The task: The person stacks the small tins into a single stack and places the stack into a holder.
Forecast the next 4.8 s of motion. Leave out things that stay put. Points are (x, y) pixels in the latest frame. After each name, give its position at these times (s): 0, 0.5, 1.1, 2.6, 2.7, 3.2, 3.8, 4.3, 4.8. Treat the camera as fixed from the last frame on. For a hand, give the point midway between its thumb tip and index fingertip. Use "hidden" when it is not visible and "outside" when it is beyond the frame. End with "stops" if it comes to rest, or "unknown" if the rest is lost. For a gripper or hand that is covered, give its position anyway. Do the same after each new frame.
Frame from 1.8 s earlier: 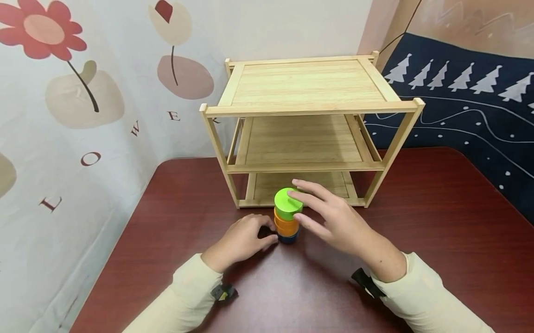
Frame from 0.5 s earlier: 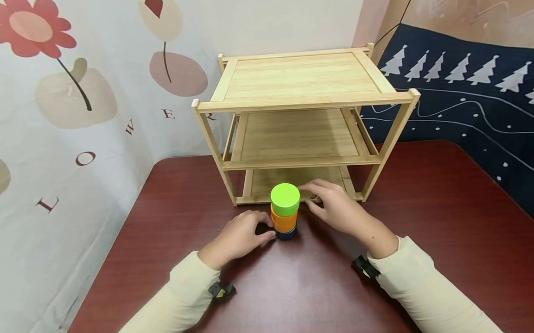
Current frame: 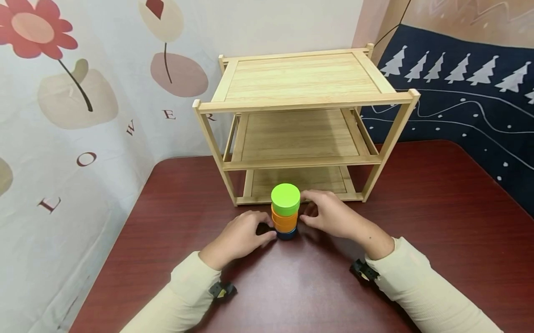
stack of small tins (green, two orange, dark blue): (285, 214) (285, 214) (285, 214) (285, 214) (286, 214) (290, 214) (298, 216) (308, 216) (315, 207)
left hand: (267, 232) (267, 232) (267, 232) (267, 231) (267, 231) (268, 231) (264, 204) (284, 199) (292, 195)
right hand: (291, 213) (287, 220) (284, 226) (276, 229) (276, 229) (280, 229) (288, 232) (297, 232) (301, 223)

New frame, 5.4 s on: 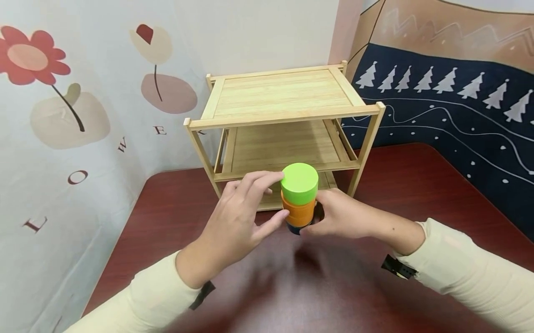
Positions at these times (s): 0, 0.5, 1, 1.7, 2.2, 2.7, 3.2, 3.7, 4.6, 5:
stack of small tins (green, two orange, dark blue): (299, 202) (296, 192) (294, 179) (288, 159) (291, 144) (293, 123) (293, 100) (290, 83) (281, 61) (281, 59)
left hand: (277, 196) (275, 186) (276, 171) (270, 150) (272, 132) (274, 112) (273, 88) (269, 68) (261, 50) (262, 47)
right hand: (293, 220) (290, 214) (285, 202) (280, 185) (281, 171) (284, 155) (284, 136) (280, 122) (271, 97) (271, 94)

